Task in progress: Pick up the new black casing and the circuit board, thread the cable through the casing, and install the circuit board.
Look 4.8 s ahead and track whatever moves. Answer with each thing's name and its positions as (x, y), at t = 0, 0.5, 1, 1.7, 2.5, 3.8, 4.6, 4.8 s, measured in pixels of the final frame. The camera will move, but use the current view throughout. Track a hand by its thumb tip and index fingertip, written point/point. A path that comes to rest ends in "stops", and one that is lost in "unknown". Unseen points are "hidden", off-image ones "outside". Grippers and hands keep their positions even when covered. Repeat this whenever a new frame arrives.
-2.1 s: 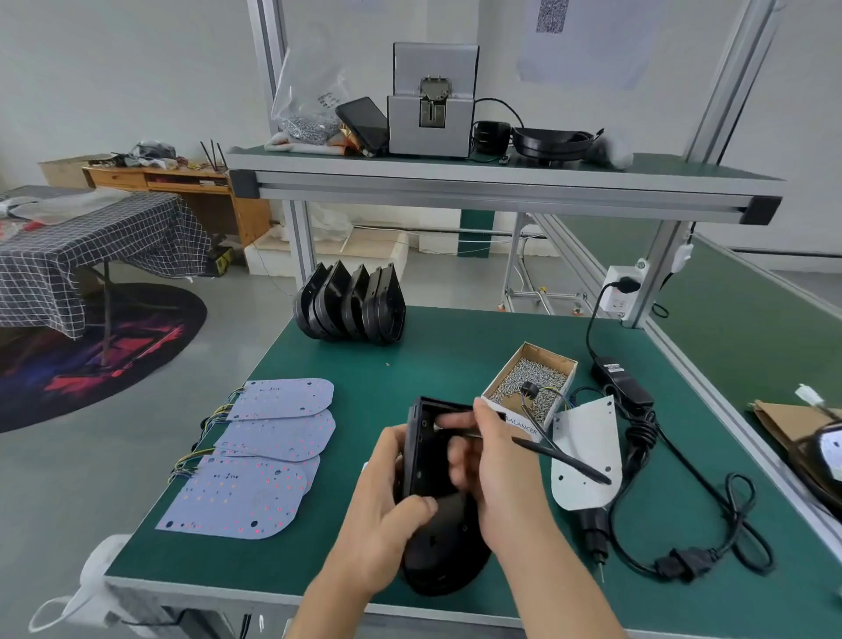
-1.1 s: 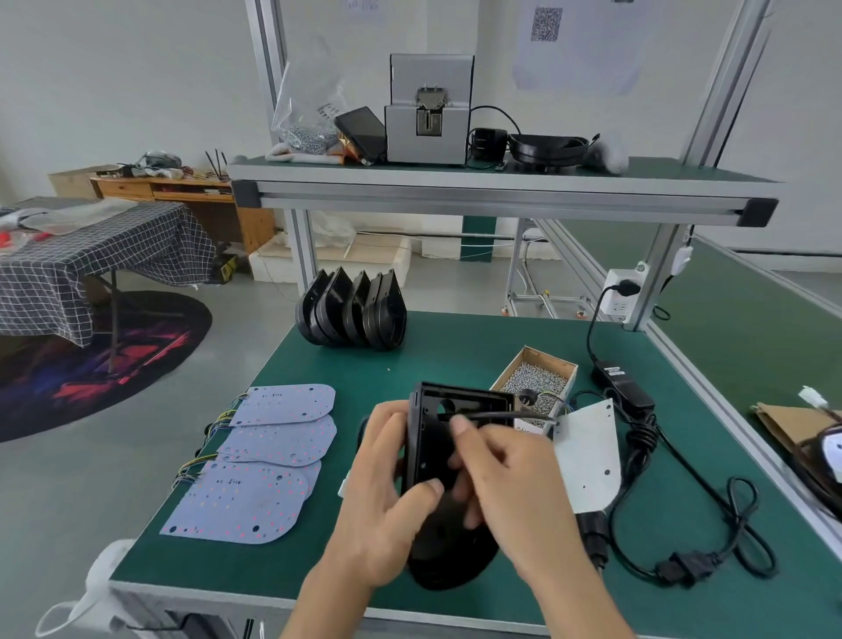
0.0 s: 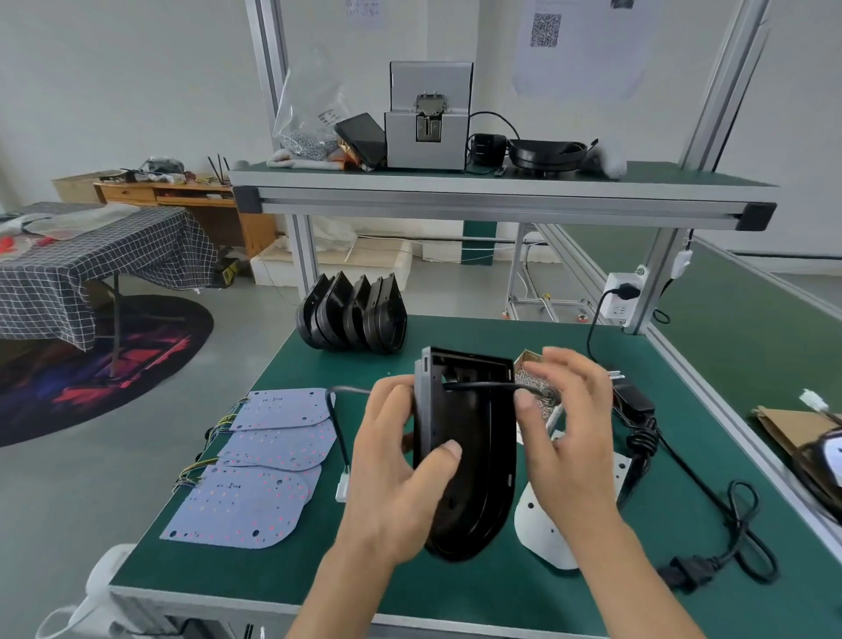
black plastic casing: (468, 455) (476, 455) (477, 450) (456, 447) (492, 451) (489, 444) (477, 430) (468, 431)
white LED circuit board with black cable: (553, 520) (565, 516) (559, 519) (574, 490) (550, 514) (532, 514) (539, 520) (521, 524)
left hand: (451, 443)/(455, 404) (451, 445)/(441, 438) (456, 432)/(461, 409) (430, 430)/(438, 401) (475, 427)/(476, 402) (486, 452)/(485, 419) (461, 440)/(466, 421) (458, 433)/(454, 427)
right hand: (517, 389)/(514, 371) (496, 386)/(512, 385) (511, 392)/(503, 376) (556, 399)/(543, 379) (476, 365)/(487, 377) (496, 381)/(478, 366) (541, 400)/(517, 377) (508, 475)/(483, 413)

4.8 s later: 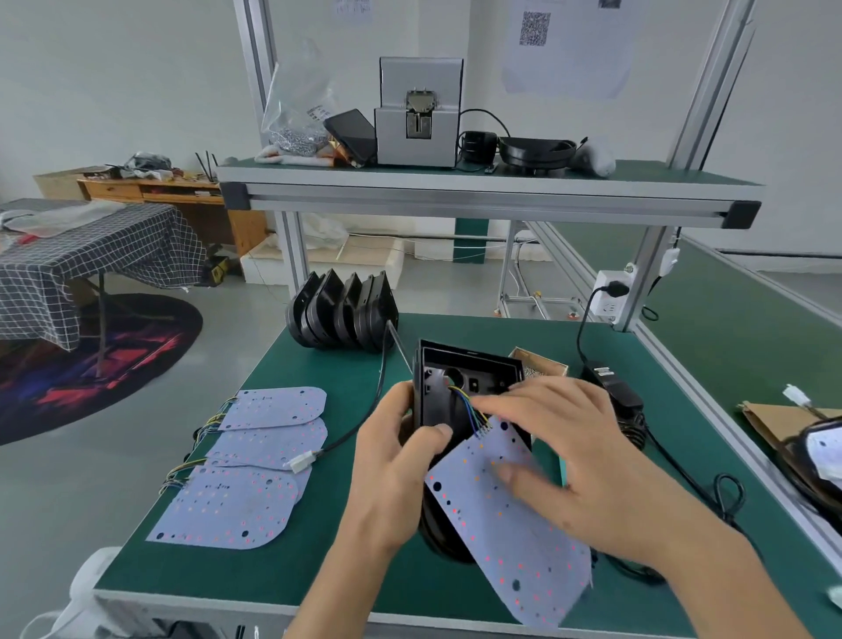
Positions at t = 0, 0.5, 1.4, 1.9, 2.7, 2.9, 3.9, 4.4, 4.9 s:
black plastic casing: (458, 428) (445, 471) (498, 440) (494, 438) (501, 451) (501, 458) (562, 489) (556, 487) (570, 504)
white LED circuit board with black cable: (510, 520) (511, 506) (494, 437) (494, 436) (500, 451) (504, 460) (555, 486) (550, 484) (562, 505)
left hand: (447, 430)/(444, 424) (468, 411)/(447, 426) (438, 379)/(458, 406) (478, 414)/(473, 400) (437, 394)/(448, 401) (423, 366)/(443, 338) (513, 415)/(523, 404) (508, 432)/(551, 415) (531, 437)/(538, 447)
right hand: (498, 471)/(473, 410) (482, 452)/(497, 409) (478, 367)/(499, 344) (478, 373)/(500, 349) (507, 375)/(523, 329) (508, 379)/(523, 335) (575, 403)/(588, 358) (568, 394)/(575, 343) (580, 419)/(585, 361)

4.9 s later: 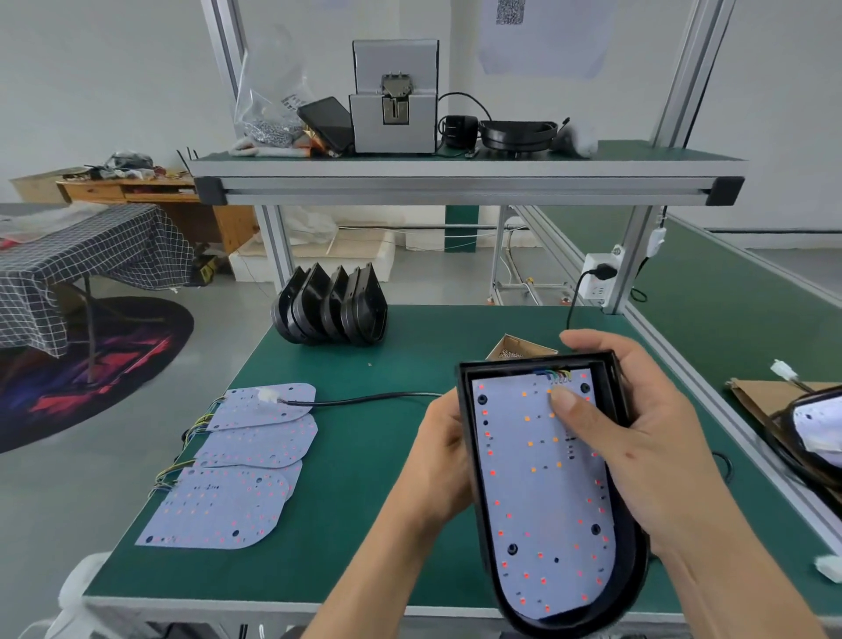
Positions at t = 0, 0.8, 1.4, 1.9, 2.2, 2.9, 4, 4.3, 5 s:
black plastic casing: (553, 490) (514, 475) (516, 482) (571, 498) (568, 467) (565, 517) (524, 511) (524, 515) (505, 491)
left hand: (513, 425)/(520, 434) (498, 357)/(504, 348) (519, 359)/(533, 350) (553, 354)/(549, 357) (553, 361)/(514, 383) (566, 368)/(519, 381) (527, 320)/(485, 362) (529, 329)/(490, 369) (545, 314)/(508, 361)
right hand: (561, 404)/(565, 345) (574, 476)/(549, 421) (518, 389)/(505, 398) (547, 390)/(549, 408) (538, 378)/(531, 384) (543, 436)/(531, 427) (503, 396)/(492, 385) (501, 408)/(493, 394) (529, 400)/(491, 367)

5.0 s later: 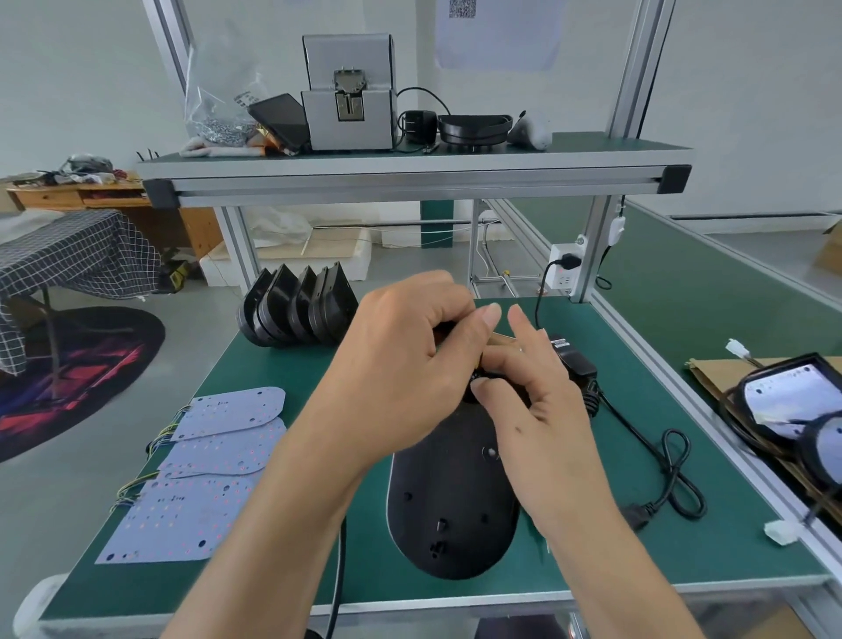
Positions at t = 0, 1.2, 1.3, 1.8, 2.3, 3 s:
black plastic casing: (455, 481) (487, 459) (479, 456) (510, 440) (509, 459) (498, 442)
left hand: (486, 304)/(454, 353) (459, 281)/(433, 340) (452, 275)/(438, 333) (447, 360)/(467, 357) (458, 385)/(461, 370) (462, 372)/(465, 347)
right hand: (480, 390)/(442, 360) (512, 382)/(468, 350) (527, 374)/(480, 351) (523, 375)/(499, 311) (514, 408)/(480, 329) (495, 395)/(503, 312)

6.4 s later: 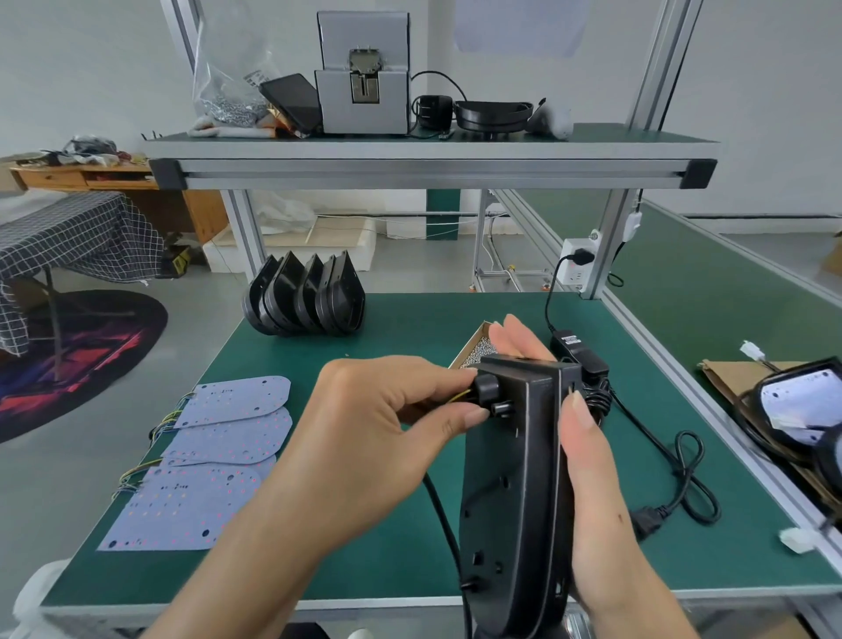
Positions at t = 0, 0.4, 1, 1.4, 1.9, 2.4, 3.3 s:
black plastic casing: (517, 494) (513, 489) (497, 478) (516, 490) (503, 496) (497, 508) (517, 510)
left hand: (477, 402)/(486, 353) (469, 403)/(464, 402) (457, 414)/(448, 436) (491, 431)/(486, 453) (491, 428)/(476, 451) (493, 434)/(478, 455) (468, 434)/(467, 465)

